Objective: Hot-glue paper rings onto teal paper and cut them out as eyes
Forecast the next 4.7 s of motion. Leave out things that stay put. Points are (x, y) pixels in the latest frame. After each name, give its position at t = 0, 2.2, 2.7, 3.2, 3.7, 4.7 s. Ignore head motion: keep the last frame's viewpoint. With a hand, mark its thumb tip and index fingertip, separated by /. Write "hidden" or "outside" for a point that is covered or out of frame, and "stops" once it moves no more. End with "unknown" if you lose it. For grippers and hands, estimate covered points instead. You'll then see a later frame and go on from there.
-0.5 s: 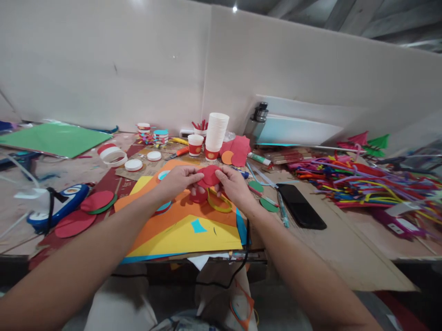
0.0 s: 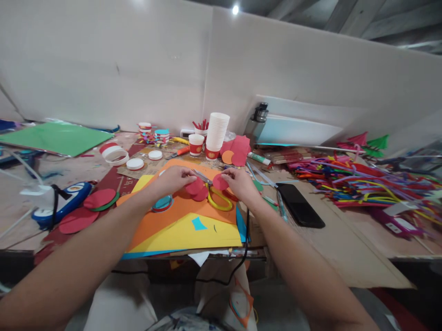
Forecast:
yellow-handled scissors: (215, 193) (206, 175) (205, 176) stops
red paper circle: (194, 186) (184, 156) (184, 157) (182, 161) stops
red paper circle: (220, 182) (196, 193) stops
left hand: (197, 178)/(197, 182) (191, 156)/(184, 152) (192, 157)/(185, 153) (193, 156)/(187, 156) (192, 156)/(188, 158) (193, 159)/(189, 163)
right hand: (222, 175)/(220, 177) (195, 176)/(199, 177) unknown

